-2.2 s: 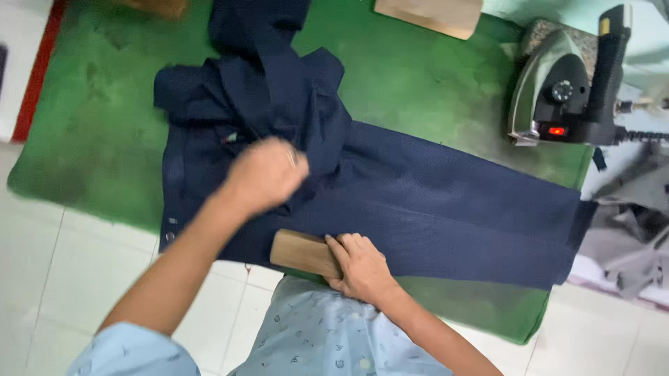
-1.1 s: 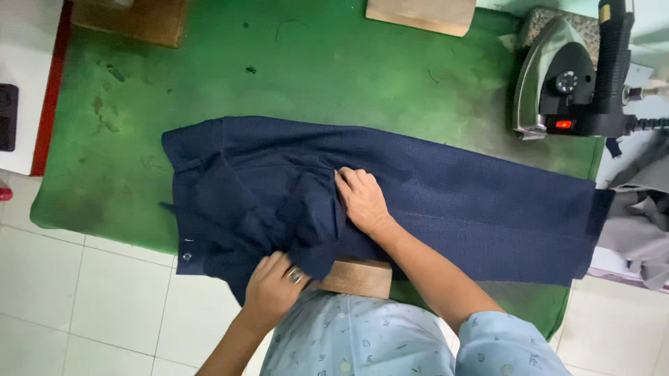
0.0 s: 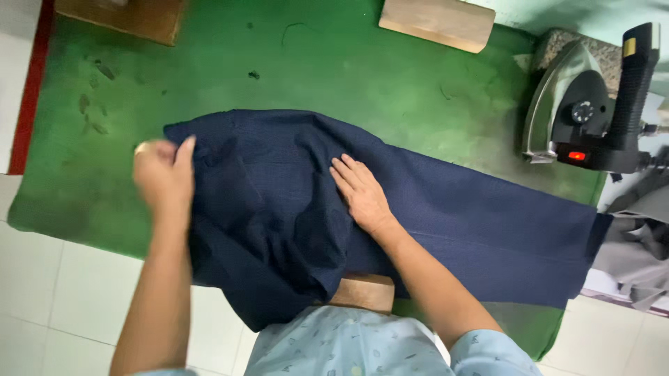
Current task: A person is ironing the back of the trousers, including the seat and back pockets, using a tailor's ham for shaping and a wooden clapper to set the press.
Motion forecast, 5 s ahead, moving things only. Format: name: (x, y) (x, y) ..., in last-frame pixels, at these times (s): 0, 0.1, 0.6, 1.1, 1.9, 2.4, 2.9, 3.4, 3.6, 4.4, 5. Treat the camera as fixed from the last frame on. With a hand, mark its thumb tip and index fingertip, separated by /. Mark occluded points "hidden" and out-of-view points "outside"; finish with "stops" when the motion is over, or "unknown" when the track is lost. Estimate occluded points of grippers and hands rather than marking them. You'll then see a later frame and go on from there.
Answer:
wooden clapper block: (353, 291) (353, 291) (353, 291) (353, 291) (354, 266) stops
left hand: (192, 146)/(171, 159) (214, 170)/(206, 192) (126, 135)/(116, 136) (313, 251)/(312, 247) (278, 281)/(271, 271) (336, 159)/(335, 139) (326, 165)/(328, 165) (316, 211)/(294, 196) (326, 156)/(322, 157) (380, 180)/(367, 154) (412, 200)/(415, 187)
right hand: (340, 189)/(331, 174) (338, 188)/(329, 173) (325, 187)/(324, 157) (328, 192)/(326, 157) (347, 293)/(351, 255) (376, 218)/(381, 180) (364, 186)/(375, 158) (322, 175)/(316, 149) (321, 165)/(314, 136) (399, 203)/(408, 182) (578, 266)/(562, 278)

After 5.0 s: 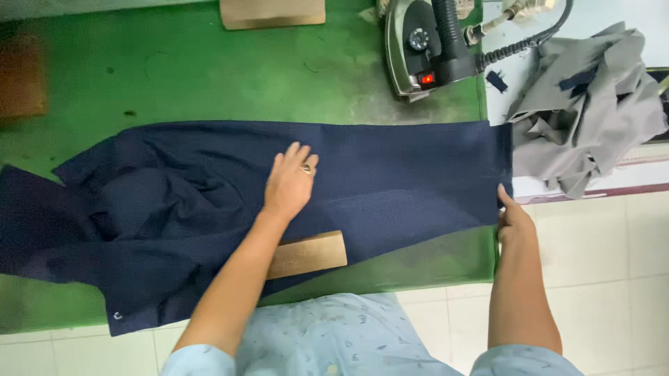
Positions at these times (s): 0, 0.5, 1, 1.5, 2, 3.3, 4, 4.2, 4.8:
black and silver steam iron: (426, 44) (426, 44) (426, 44) (426, 44) (426, 44) (426, 44) (364, 155) (316, 146) (276, 191)
left hand: (318, 171)/(319, 159) (334, 180)/(325, 148) (329, 180)/(324, 148) (253, 167)/(241, 151) (223, 149)/(212, 125) (271, 151)/(236, 126) (269, 151)/(238, 129) (252, 148)/(237, 129) (205, 157)/(208, 132)
right hand: (496, 177)/(495, 194) (535, 206)/(566, 218) (398, 146)/(424, 121) (302, 178)/(319, 145) (237, 174)/(231, 139) (434, 19)/outside (315, 168)/(345, 152) (252, 147)/(290, 138) (207, 158)/(251, 171)

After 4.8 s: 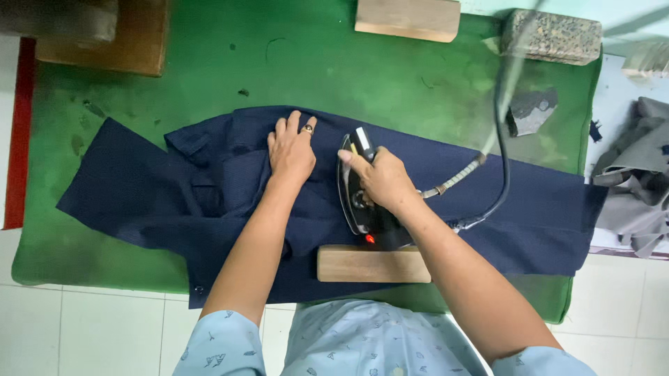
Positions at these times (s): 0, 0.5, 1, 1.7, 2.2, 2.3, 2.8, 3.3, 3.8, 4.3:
wooden clapper block: (374, 263) (374, 263) (374, 263) (374, 263) (374, 263) (374, 263) (374, 263) (374, 263) (372, 265) (371, 151)
black and silver steam iron: (372, 196) (354, 166) (363, 184) (355, 149) (413, 154) (424, 154) (431, 159) (377, 140) (414, 161) (483, 169)
left hand: (307, 149)/(313, 125) (316, 216)/(306, 190) (314, 143)/(314, 114) (324, 137)/(309, 113) (334, 149)/(316, 117) (334, 149)/(315, 117) (333, 150)/(315, 118) (318, 144)/(316, 125) (395, 283)/(398, 249) (388, 177)/(396, 137)
right hand: (340, 157)/(368, 175) (324, 120)/(352, 137) (338, 144)/(362, 155) (336, 113)/(354, 116) (386, 153)/(405, 136) (400, 164)/(420, 143) (395, 164)/(425, 156) (339, 130)/(366, 123) (399, 146)/(412, 145) (462, 155)/(476, 149)

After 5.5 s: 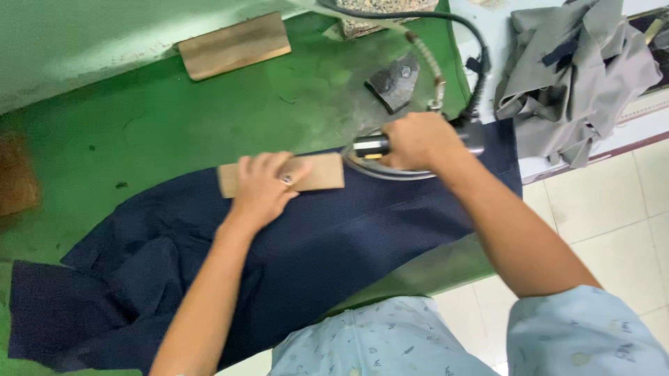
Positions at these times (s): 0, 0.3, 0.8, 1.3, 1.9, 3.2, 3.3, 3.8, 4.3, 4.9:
wooden clapper block: (281, 174) (291, 168) (232, 147) (187, 113) (187, 113) (285, 169) (286, 167) (349, 154) (405, 151) (191, 94)
black and silver steam iron: (406, 155) (427, 147) (425, 146) (346, 159) (272, 171) (431, 151) (431, 150) (492, 139) (439, 63) (402, 51)
left hand: (296, 199)/(307, 173) (310, 188)/(315, 165) (250, 170)/(255, 135) (265, 185)/(233, 164) (218, 201)/(204, 183) (312, 194)/(305, 167) (314, 191)/(310, 162) (375, 177)/(383, 140) (430, 173)/(438, 131) (227, 129)/(226, 110)
right hand: (377, 171)/(396, 154) (405, 163)/(421, 149) (397, 159)/(408, 142) (308, 176)/(321, 160) (199, 187)/(241, 166) (408, 160)/(421, 147) (408, 161)/(421, 149) (475, 146)/(484, 133) (419, 20)/(449, 20) (365, 10)/outside

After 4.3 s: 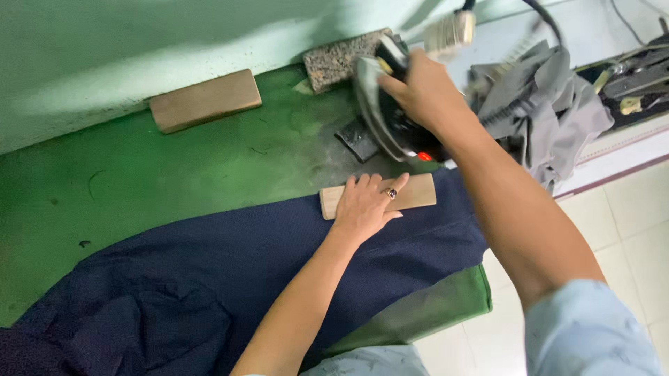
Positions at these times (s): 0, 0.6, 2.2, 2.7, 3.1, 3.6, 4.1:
navy blue trousers: (256, 292) hidden (117, 239) (146, 315) (142, 319) (111, 341) (113, 329)
wooden clapper block: (377, 196) (159, 147) hidden (180, 144) stops
black and silver steam iron: (406, 113) (368, 103) (359, 98) stops
left hand: (402, 219)/(407, 178) (195, 182)/(194, 164) unknown
right hand: (380, 83)/(409, 81) (327, 75)/(363, 34) (400, 228)/(398, 237) (416, 275)/(414, 262) (355, 295)/(353, 278) outside/(69, 361) outside/(82, 354)

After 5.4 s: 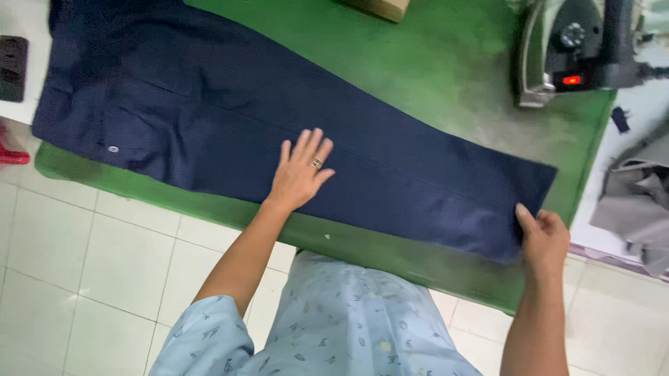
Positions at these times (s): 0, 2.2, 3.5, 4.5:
left hand: (330, 174)/(327, 145) (295, 177)/(281, 134) (357, 168)/(359, 139) (221, 154)/(213, 130)
right hand: (519, 211)/(528, 221) (621, 210)/(632, 206) (528, 172)/(564, 177) (438, 200)/(476, 181)

